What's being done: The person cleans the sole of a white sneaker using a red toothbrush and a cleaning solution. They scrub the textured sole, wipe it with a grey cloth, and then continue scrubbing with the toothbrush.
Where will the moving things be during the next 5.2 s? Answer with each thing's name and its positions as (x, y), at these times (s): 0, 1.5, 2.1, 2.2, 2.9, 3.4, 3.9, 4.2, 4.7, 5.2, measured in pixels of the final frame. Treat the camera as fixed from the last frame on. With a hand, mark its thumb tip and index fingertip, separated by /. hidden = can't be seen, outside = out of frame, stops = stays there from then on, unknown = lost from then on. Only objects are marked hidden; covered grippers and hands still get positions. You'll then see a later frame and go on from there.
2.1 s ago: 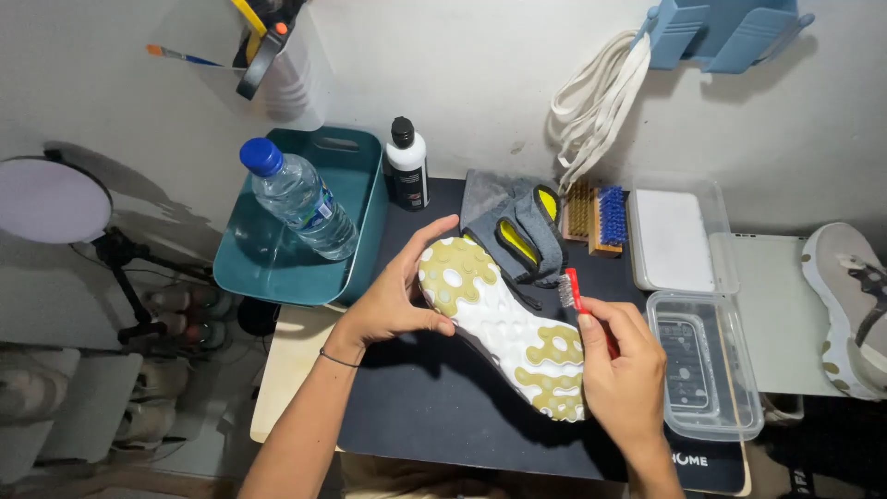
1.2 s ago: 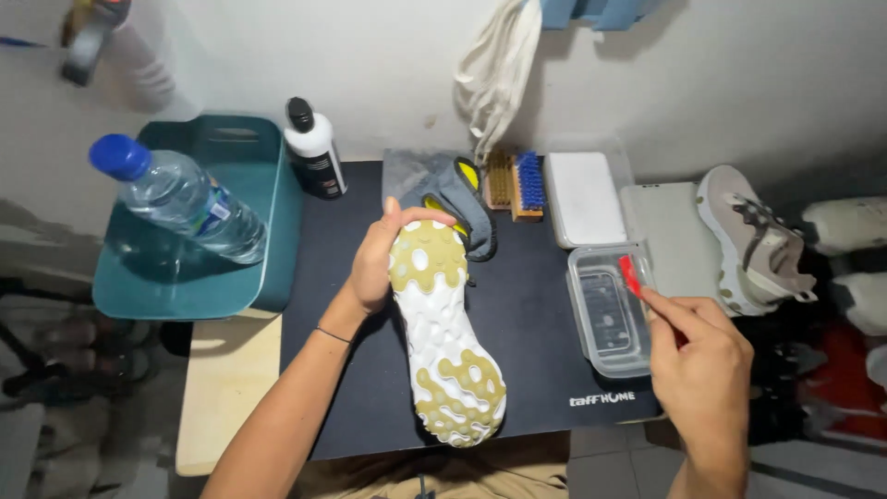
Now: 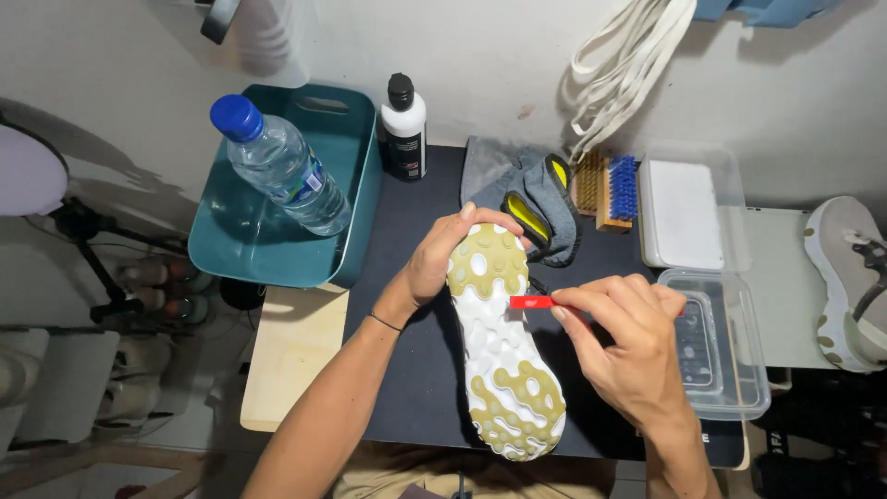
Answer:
red toothbrush: (546, 301) (547, 291) (520, 323) (547, 291) (539, 305) (533, 308) (542, 296) stops
left hand: (473, 206)/(519, 234) (491, 223)/(521, 237) stops
right hand: (557, 306)/(556, 304) (558, 292)/(558, 288) (542, 323)/(529, 317) (558, 295)/(560, 289) (546, 308)/(546, 302) (539, 309)/(539, 303) (552, 299)/(551, 293) stops

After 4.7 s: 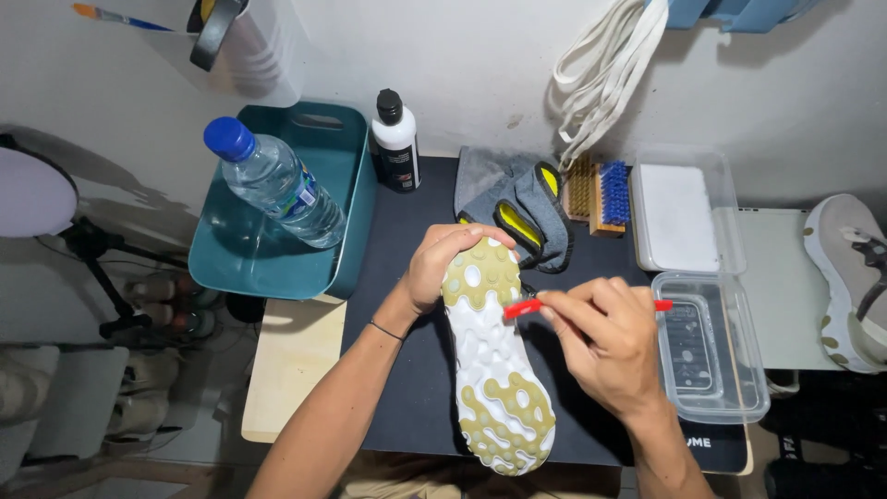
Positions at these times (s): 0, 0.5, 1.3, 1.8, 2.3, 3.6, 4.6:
red toothbrush: (535, 305) (532, 300) (712, 310) (681, 326) (571, 325) (520, 302) (521, 314)
left hand: (481, 232)/(510, 250) (480, 233)/(509, 251) (480, 234)/(511, 248) (479, 234)/(513, 246) (475, 229)/(512, 251) (468, 216)/(509, 251) (464, 214)/(506, 252)
right hand: (542, 305)/(542, 301) (543, 301)/(539, 297) (730, 328)/(735, 298) (708, 352)/(686, 330) (594, 352)/(582, 327) (541, 340)/(525, 309) (543, 357)/(526, 323)

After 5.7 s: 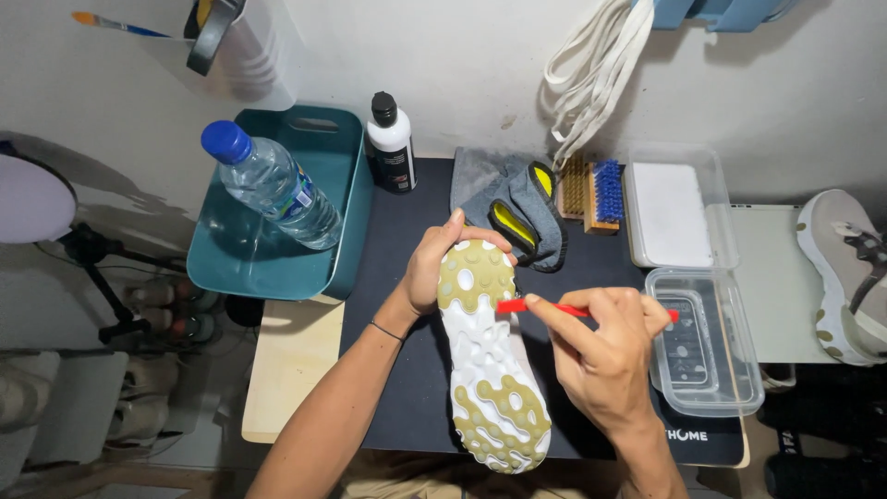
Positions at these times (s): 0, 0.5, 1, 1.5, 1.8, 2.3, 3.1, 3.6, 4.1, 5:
red toothbrush: (523, 305) (528, 297) (521, 305) (524, 304) (529, 295) (524, 301) (532, 288) (531, 289) (515, 316) (538, 297)
right hand: (560, 310)/(530, 301) (559, 290)/(537, 290) (560, 292)/(528, 293) (566, 293)/(533, 295) (562, 282)/(537, 284) (561, 290)/(531, 291) (561, 288)/(539, 284) (562, 285)/(538, 280) (544, 308)/(519, 308) (551, 301)/(551, 303)

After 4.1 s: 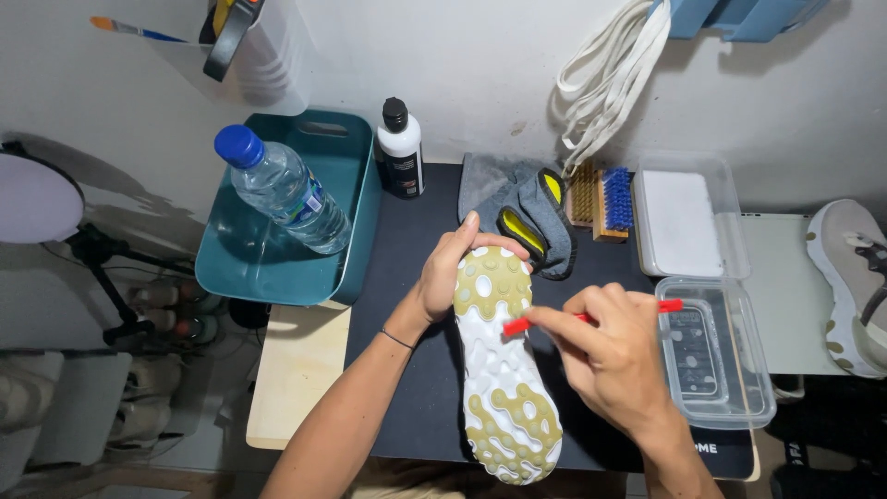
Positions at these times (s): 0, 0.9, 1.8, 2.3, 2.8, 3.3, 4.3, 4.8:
red toothbrush: (524, 324) (547, 305) (529, 336) (548, 298) (542, 327) (539, 344) (538, 339) (542, 329)
right hand: (553, 316)/(528, 316) (560, 309)/(560, 311) (536, 340)/(540, 336) (558, 301)/(559, 305) (553, 341)/(554, 348) (549, 360)/(548, 366) (544, 352)/(543, 355) (550, 339)/(543, 340)

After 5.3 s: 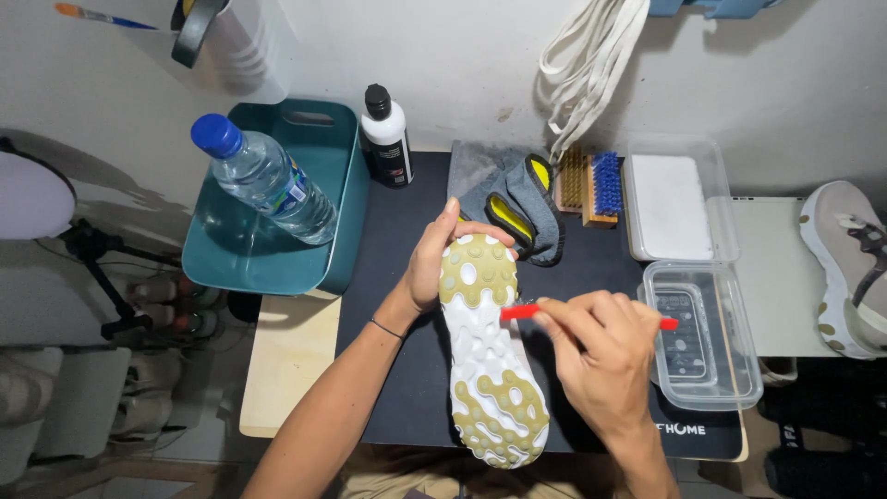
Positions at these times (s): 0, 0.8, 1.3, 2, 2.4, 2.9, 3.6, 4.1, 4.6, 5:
red toothbrush: (531, 310) (485, 324) (462, 323) (506, 325) (515, 324) (516, 311) (529, 289) (530, 284) (510, 284) (496, 307)
left hand: (455, 200)/(511, 245) (459, 193)/(518, 245) (464, 195)/(524, 238) (466, 194)/(518, 245) (465, 197)/(517, 246) (460, 202)/(517, 239) (476, 214)/(518, 237) (478, 215)/(518, 236) (475, 213)/(519, 236) (474, 209)/(520, 235)
right hand: (537, 312)/(541, 310) (494, 316)/(500, 311) (467, 312)/(479, 308) (518, 313)/(522, 315) (529, 311)/(529, 312) (521, 299)/(531, 300) (537, 279)/(544, 280) (539, 276)/(545, 277) (523, 267)/(528, 265) (510, 284)/(511, 285)

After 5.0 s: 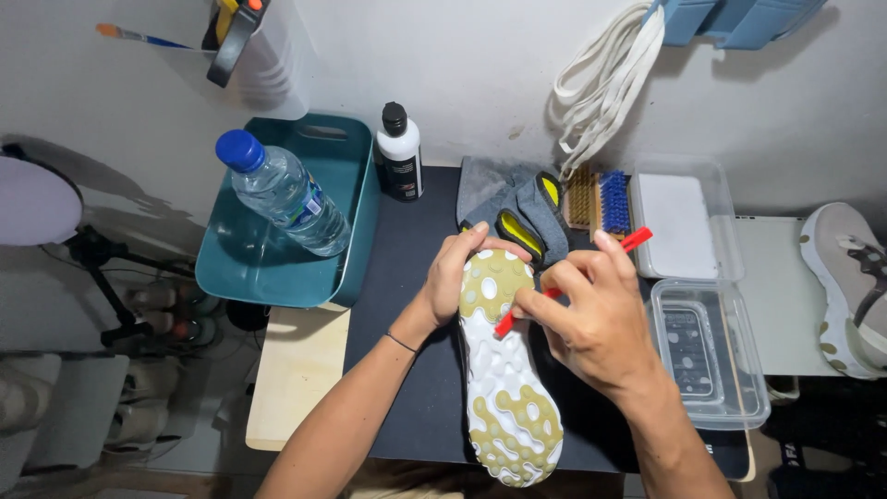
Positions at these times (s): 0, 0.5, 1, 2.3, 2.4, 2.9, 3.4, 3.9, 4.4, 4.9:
red toothbrush: (509, 322) (505, 329) (479, 304) (516, 347) (538, 318) (537, 326) (530, 337) (533, 314) (541, 308) (548, 313)
right hand: (522, 298)/(524, 300) (518, 305)/(515, 305) (494, 289)/(497, 288) (525, 332)/(532, 330) (550, 303)/(555, 306) (546, 307)/(548, 315) (534, 322)/(537, 326) (539, 301)/(542, 303) (550, 302)/(552, 301) (560, 304)/(556, 306)

